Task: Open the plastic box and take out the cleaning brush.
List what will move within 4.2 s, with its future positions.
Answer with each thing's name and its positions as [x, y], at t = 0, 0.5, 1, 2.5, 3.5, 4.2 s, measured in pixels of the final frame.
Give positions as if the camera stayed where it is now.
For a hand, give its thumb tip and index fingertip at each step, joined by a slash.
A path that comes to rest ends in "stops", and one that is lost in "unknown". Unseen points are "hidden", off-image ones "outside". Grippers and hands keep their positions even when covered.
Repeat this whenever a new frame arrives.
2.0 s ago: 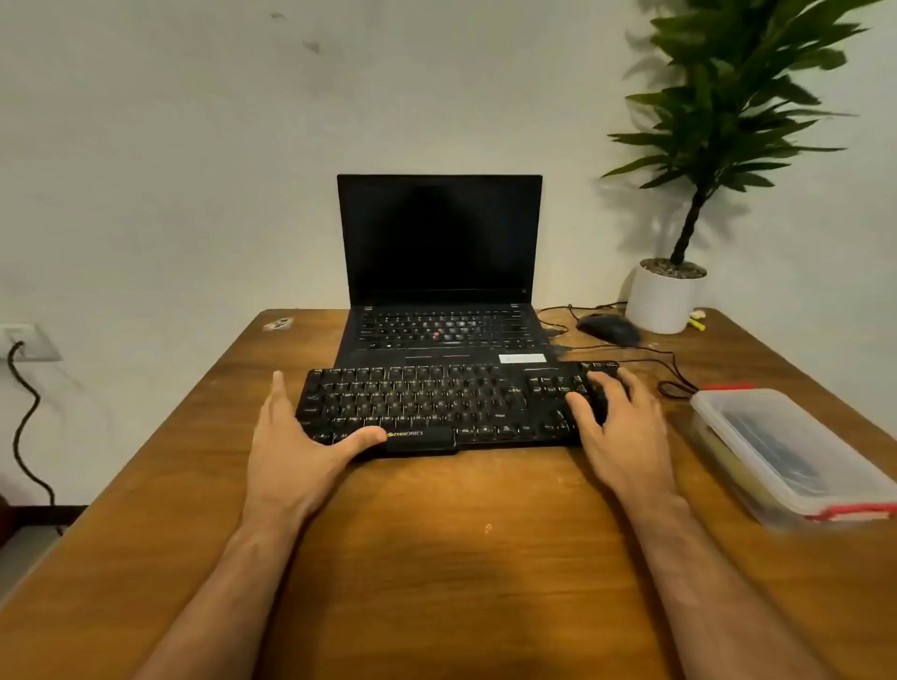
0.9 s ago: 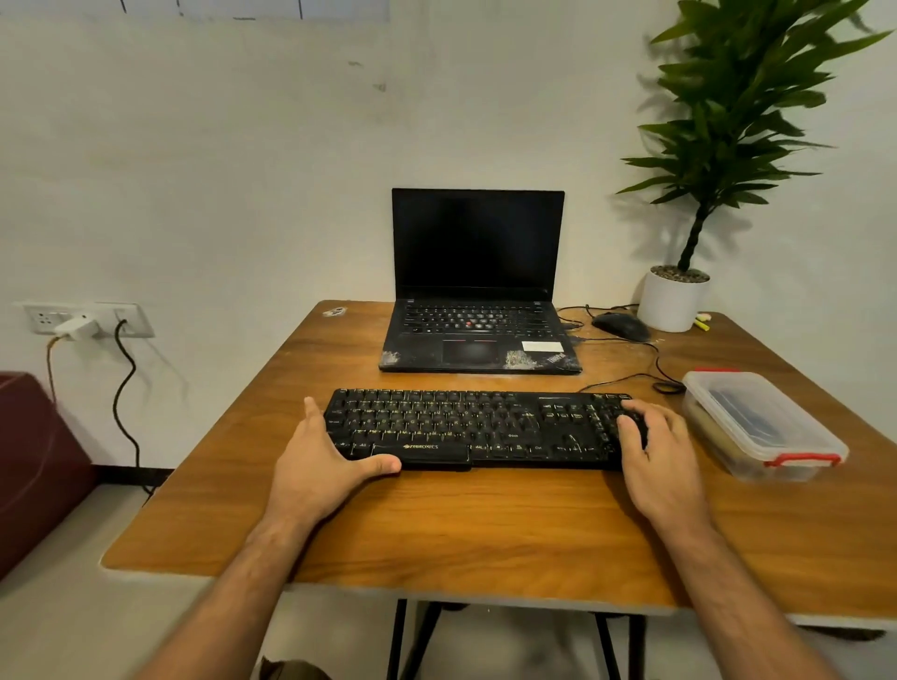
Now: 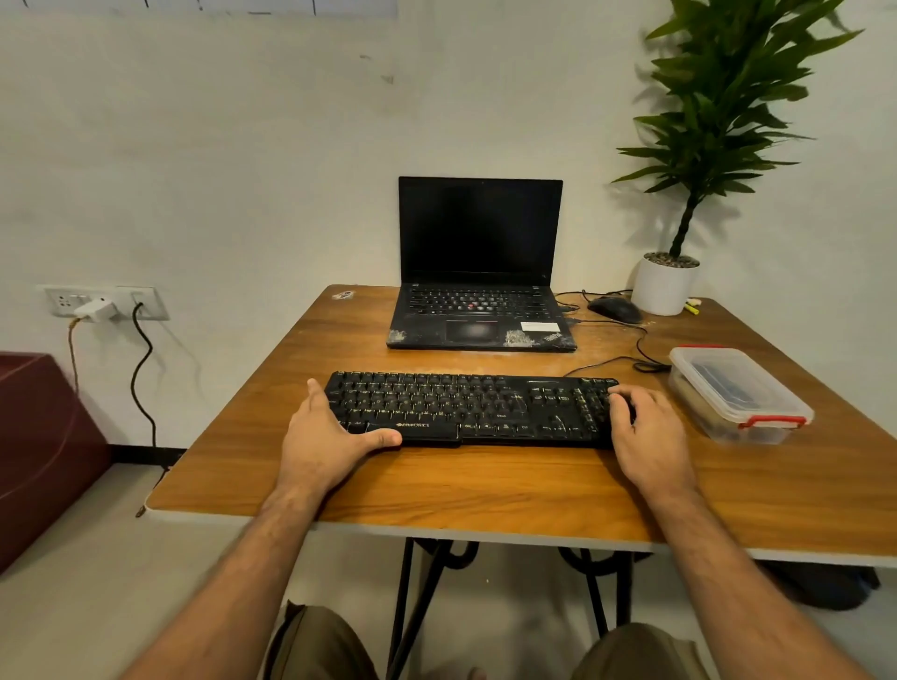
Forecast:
black external keyboard: [471, 408] [470, 405] [458, 404] [442, 423] stops
clear plastic box lid: [739, 384] [739, 384] [739, 384] [723, 380] [823, 404] [806, 399]
left hand: [405, 433]/[308, 376] [400, 426]/[307, 377] [432, 433]/[366, 362] [683, 352]/[665, 345] [710, 367]/[679, 352] [732, 373]/[697, 355]
right hand: [617, 396]/[613, 388] [615, 400]/[612, 392] [604, 408]/[593, 392] [721, 408]/[740, 371] [846, 421]/outside [854, 395]/[865, 378]

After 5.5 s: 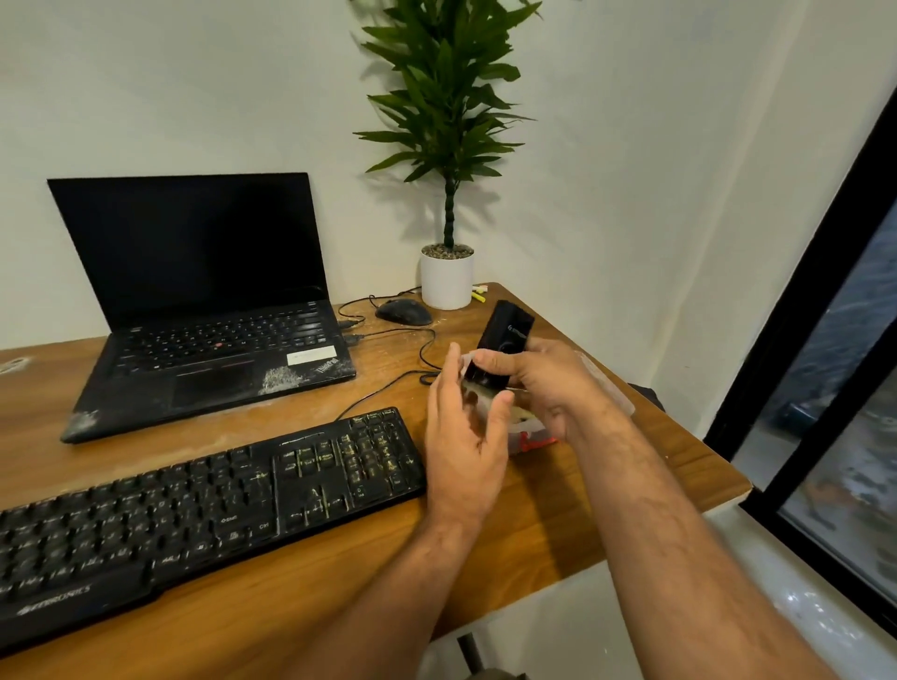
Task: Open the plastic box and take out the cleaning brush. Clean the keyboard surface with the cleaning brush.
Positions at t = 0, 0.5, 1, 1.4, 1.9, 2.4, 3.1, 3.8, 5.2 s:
black cleaning brush: [499, 348] [249, 394] [12, 442] outside outside outside outside outside outside
left hand: [508, 387]/[457, 343] [232, 438]/[210, 392] outside outside outside outside outside outside outside
right hand: [471, 361]/[478, 349] [246, 407]/[231, 406] outside outside outside outside outside outside outside

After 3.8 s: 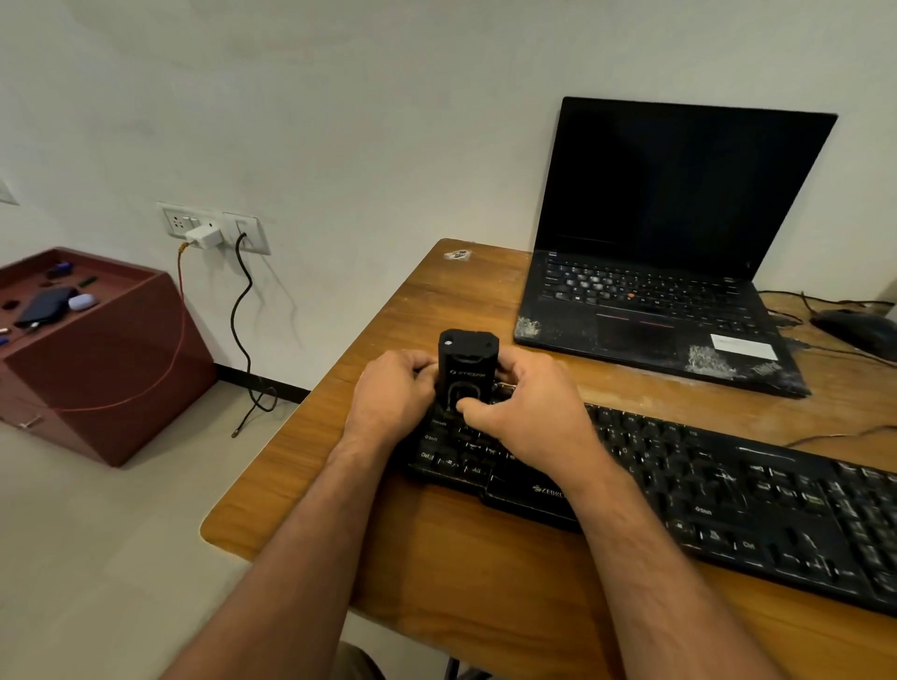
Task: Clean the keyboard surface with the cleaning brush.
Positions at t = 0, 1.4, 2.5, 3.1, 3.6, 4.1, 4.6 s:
black cleaning brush: [465, 374] [466, 385] [464, 367] [491, 349] [498, 351] [496, 351] [476, 398]
right hand: [456, 405]/[453, 360] [460, 413]/[453, 363] [461, 397]/[458, 355] [483, 375]/[482, 339] [491, 380]/[488, 344] [488, 381]/[484, 338] [471, 431]/[461, 376]

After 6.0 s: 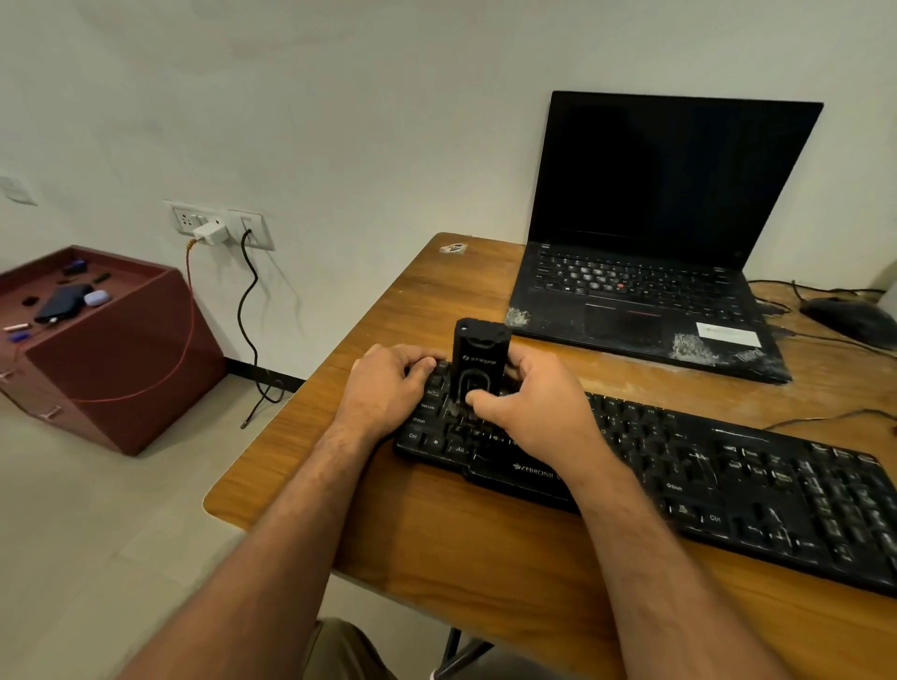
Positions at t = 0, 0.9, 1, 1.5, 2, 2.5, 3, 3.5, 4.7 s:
black cleaning brush: [478, 363] [501, 338] [498, 338] [477, 340] [476, 368] [475, 372] [465, 409] [478, 363] [524, 338]
left hand: [433, 356]/[450, 356] [431, 359]/[454, 355] [432, 359]/[455, 356] [432, 358]/[453, 354] [432, 359]/[455, 356] [433, 360]/[453, 360] [438, 368]/[456, 360] [432, 359]/[453, 362] [450, 350]/[469, 342]
right hand: [467, 394]/[466, 352] [493, 366]/[496, 323] [488, 369]/[491, 327] [466, 371]/[465, 325] [468, 402]/[463, 355] [469, 405]/[464, 362] [471, 445]/[449, 404] [470, 396]/[465, 350] [512, 367]/[517, 326]

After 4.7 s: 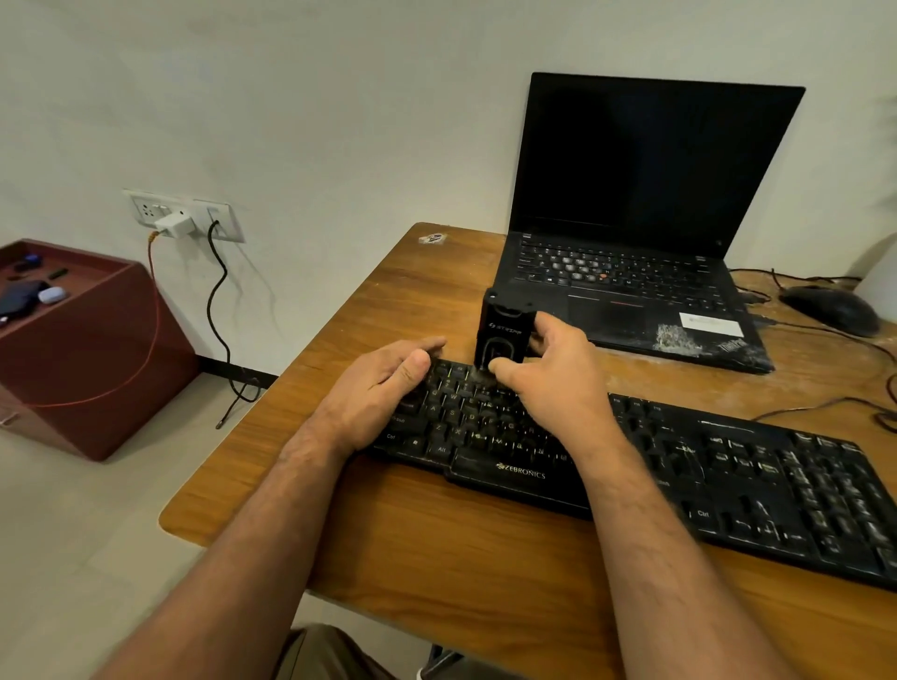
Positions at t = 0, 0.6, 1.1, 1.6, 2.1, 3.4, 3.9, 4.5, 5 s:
black cleaning brush: [505, 332] [481, 346] [451, 405] [429, 404] [441, 389] [480, 360] [501, 350] stops
left hand: [426, 347]/[447, 337] [409, 325]/[453, 353] [417, 325]/[449, 372] [420, 326]/[446, 362] [422, 339]/[432, 385] [425, 359]/[449, 358] stops
right hand: [493, 363]/[498, 320] [472, 380]/[471, 336] [448, 436]/[437, 383] [427, 437]/[419, 388] [433, 425]/[429, 370] [472, 388]/[473, 344] [493, 383]/[493, 332] [497, 369]/[496, 324] [497, 376]/[493, 331]

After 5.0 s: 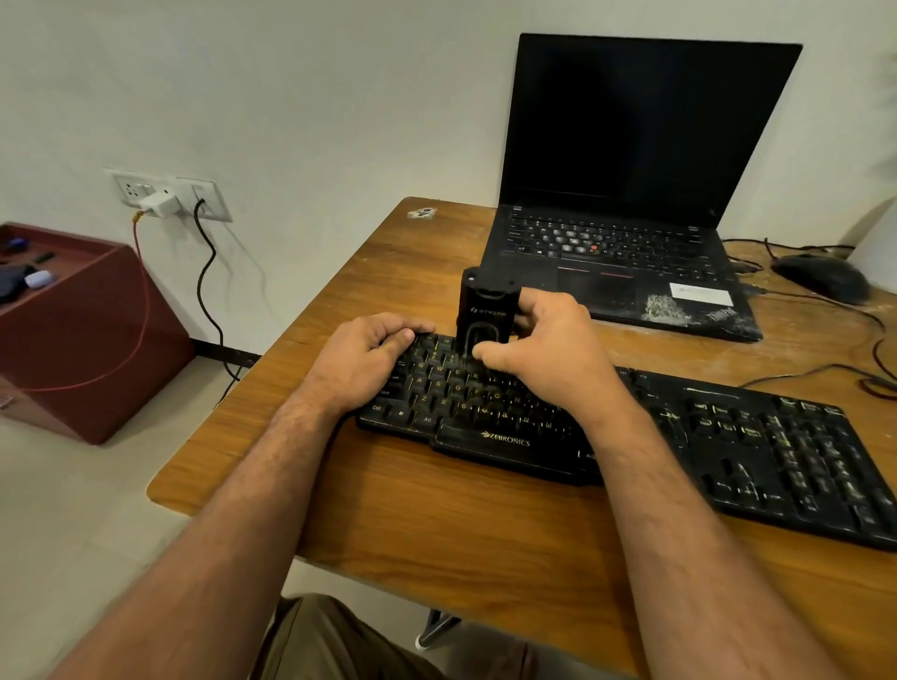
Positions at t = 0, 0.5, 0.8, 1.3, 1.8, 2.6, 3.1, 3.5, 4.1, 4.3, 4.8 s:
black cleaning brush: [486, 315] [495, 316] [482, 329] [447, 370] [468, 365] [467, 355] [484, 324] [492, 311] [518, 304] [500, 318] [491, 330]
left hand: [412, 330]/[434, 323] [411, 330]/[435, 324] [431, 336]/[440, 324] [446, 472]/[443, 326] [442, 452]/[435, 317] [451, 457]/[441, 305] [452, 460]/[434, 299] [454, 448]/[437, 299] [473, 473]/[451, 298] [472, 474]/[453, 303] [471, 464]/[455, 307]
right hand: [482, 346]/[478, 301] [486, 349]/[484, 303] [470, 363]/[471, 315] [447, 409]/[435, 359] [471, 408]/[458, 371] [465, 388]/[458, 335] [477, 360]/[477, 307] [486, 343]/[486, 301] [508, 333]/[514, 290] [495, 352]/[492, 308] [484, 369]/[480, 318]

